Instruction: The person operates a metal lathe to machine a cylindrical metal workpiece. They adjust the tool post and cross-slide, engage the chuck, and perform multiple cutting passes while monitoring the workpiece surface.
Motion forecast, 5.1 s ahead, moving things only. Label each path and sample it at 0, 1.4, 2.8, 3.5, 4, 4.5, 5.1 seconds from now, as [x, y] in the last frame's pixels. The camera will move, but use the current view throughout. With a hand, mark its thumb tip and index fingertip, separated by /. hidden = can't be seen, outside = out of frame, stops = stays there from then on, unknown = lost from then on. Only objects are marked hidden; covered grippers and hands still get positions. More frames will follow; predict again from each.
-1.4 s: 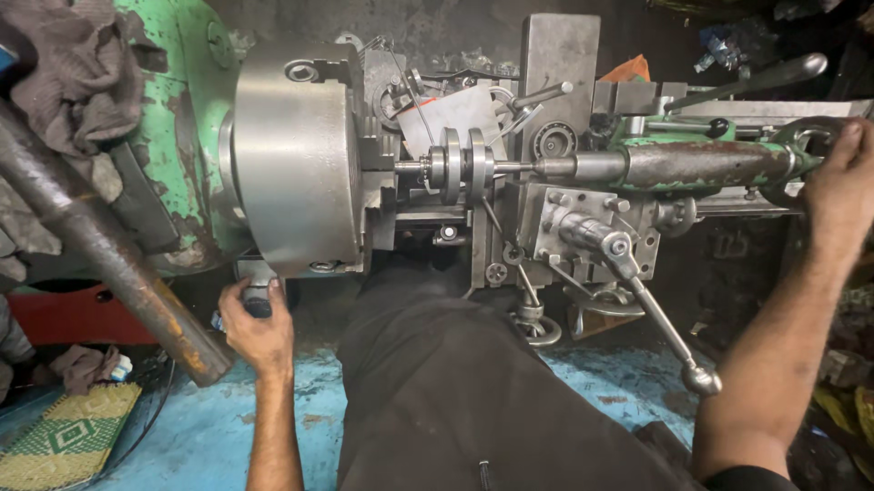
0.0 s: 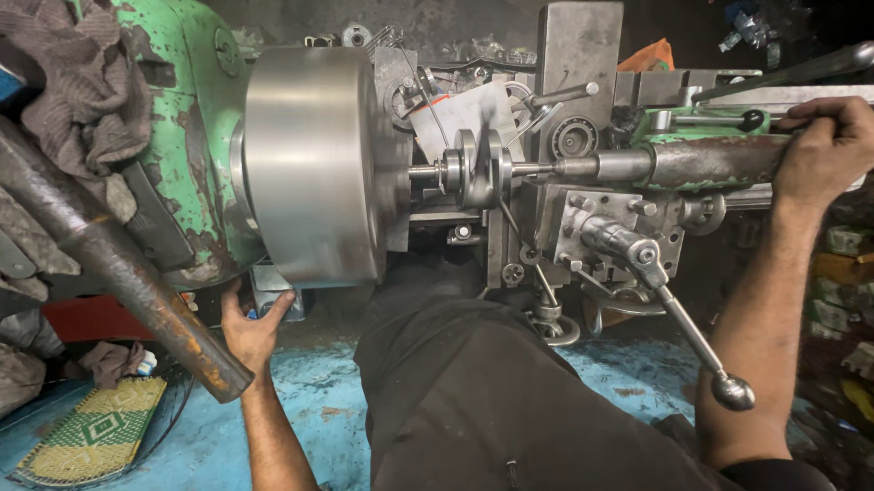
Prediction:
left hand: [290, 292]/[242, 276] [381, 251]/[375, 235] [380, 254]/[377, 237] [390, 255]/[390, 248] [395, 262]/[387, 246] [394, 260]/[398, 251] [393, 257]/[388, 244]
right hand: [827, 132]/[804, 118] [785, 143]/[766, 121] [789, 141]/[762, 124] [569, 158]/[534, 124] [549, 154]/[508, 118] [545, 150]/[515, 111] [543, 154]/[510, 118]

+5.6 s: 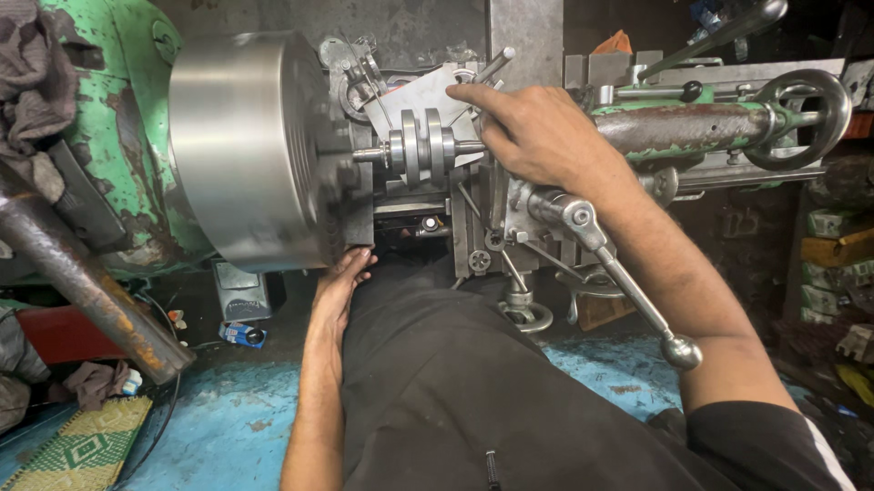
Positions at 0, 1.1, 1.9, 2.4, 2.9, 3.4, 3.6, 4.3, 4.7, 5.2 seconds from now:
left hand: [365, 253]/[368, 248] [242, 286]/[209, 277] [267, 293]/[213, 273] [272, 296]/[219, 268] [274, 294]/[229, 269] [274, 292]/[214, 271] [281, 285]/[221, 278] [261, 288]/[236, 283] [252, 308]/[253, 288] [251, 293]/[252, 286]
right hand: [488, 123]/[455, 87] [670, 93]/[642, 75] [677, 85]/[650, 78] [670, 87]/[643, 75] [667, 82]/[641, 73] [667, 78]/[642, 66] [666, 82]/[643, 70] [656, 77]/[634, 68] [693, 49]/[661, 29] [534, 127]/[472, 129]

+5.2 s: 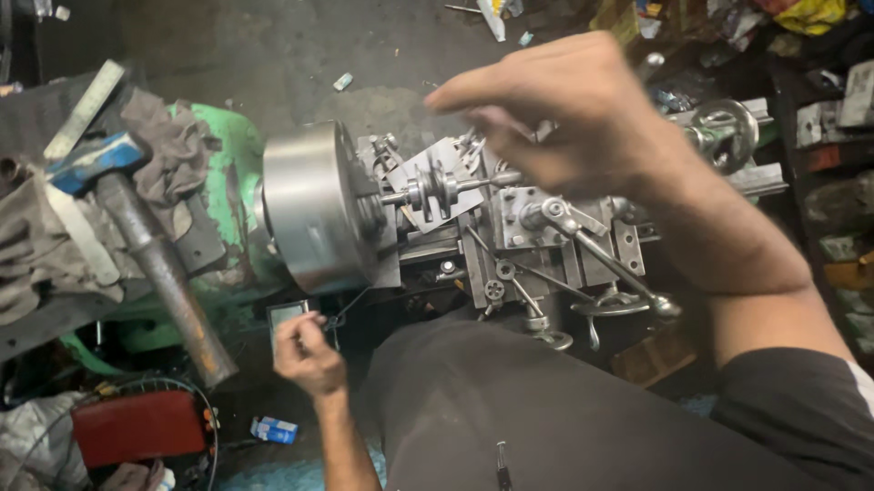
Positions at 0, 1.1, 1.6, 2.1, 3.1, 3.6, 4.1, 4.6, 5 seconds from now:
white paper sheet: [437, 166] [437, 166] [437, 166] [437, 166] [437, 166] [437, 166] [437, 166] [437, 166] [434, 197]
left hand: [303, 321]/[304, 315] [277, 169]/[282, 141] [268, 170]/[268, 138] [269, 183]/[251, 151] [292, 235]/[270, 211] [301, 292]/[304, 278] [358, 296]/[356, 303] [425, 285]/[417, 277] [425, 231]/[412, 204]
right hand: [486, 108]/[450, 102] [635, 130]/[620, 119] [637, 135]/[624, 127] [618, 122]/[607, 118] [616, 120]/[607, 113] [615, 119]/[609, 115] [499, 174]/[481, 154] [400, 159]/[411, 137] [401, 160]/[421, 156]

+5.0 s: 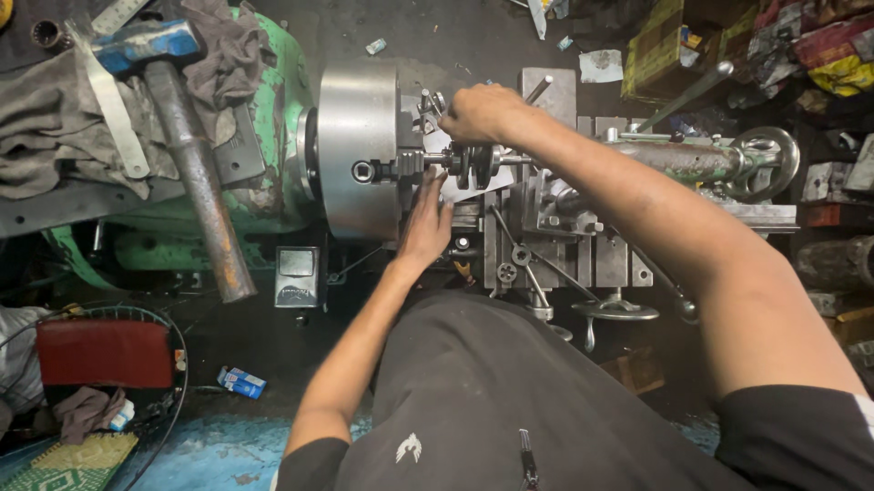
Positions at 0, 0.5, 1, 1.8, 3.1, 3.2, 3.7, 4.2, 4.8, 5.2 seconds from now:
white paper sheet: [464, 170] [466, 177] [465, 184] [462, 184] [447, 148] stops
left hand: [450, 202]/[441, 173] [445, 163]/[444, 143] [434, 177]/[426, 162] [448, 166]/[446, 164] [451, 234]/[444, 210] [433, 266]/[434, 258] [448, 242]/[462, 211] [434, 233]/[428, 203] [437, 243]/[448, 223] [437, 238]/[447, 221]
right hand: [444, 122]/[463, 124] [425, 138]/[440, 133] [420, 144]/[434, 141] [419, 144]/[432, 146] [512, 112]/[508, 108] [596, 108]/[595, 111] [677, 146]/[667, 141] [681, 151]/[663, 142] stops

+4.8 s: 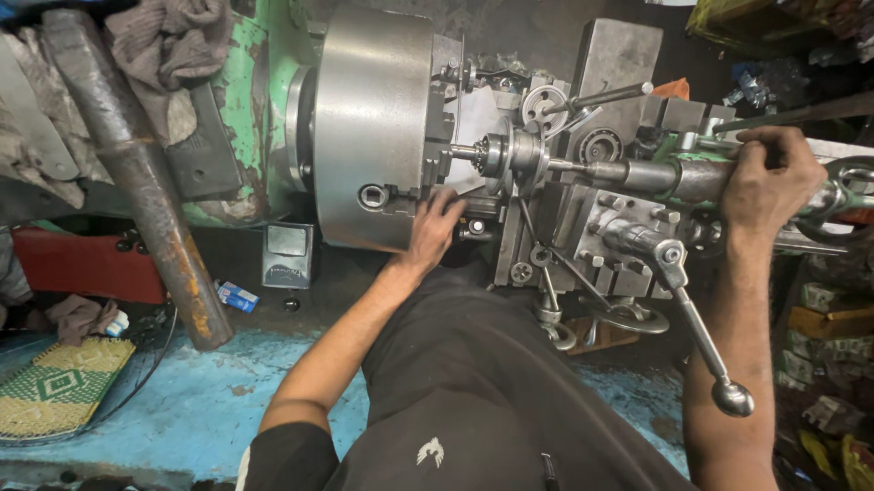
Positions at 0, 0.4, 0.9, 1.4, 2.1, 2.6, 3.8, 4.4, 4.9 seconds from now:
left hand: [448, 218]/[464, 200] [448, 213]/[462, 197] [392, 258]/[383, 248] [394, 236]/[379, 217] [389, 235]/[380, 217] [384, 231]/[379, 219] [393, 236]/[384, 217] [391, 230]/[383, 214] [308, 254]/[279, 249]

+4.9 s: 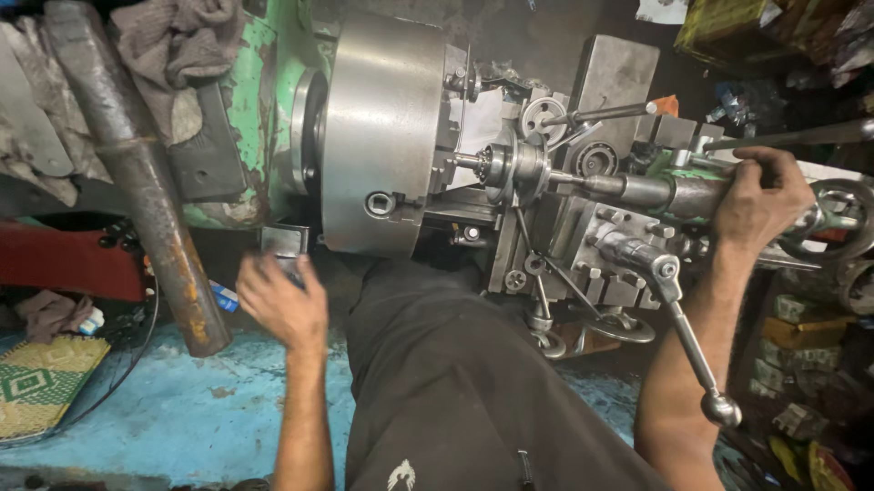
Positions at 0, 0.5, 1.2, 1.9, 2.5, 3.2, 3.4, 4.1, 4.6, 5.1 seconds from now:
left hand: [303, 257]/[273, 250] [266, 249]/[246, 253] [280, 250]/[247, 247] [314, 262]/[264, 246] [371, 236]/[367, 223] [386, 247]/[377, 227] [386, 244]/[376, 225] stops

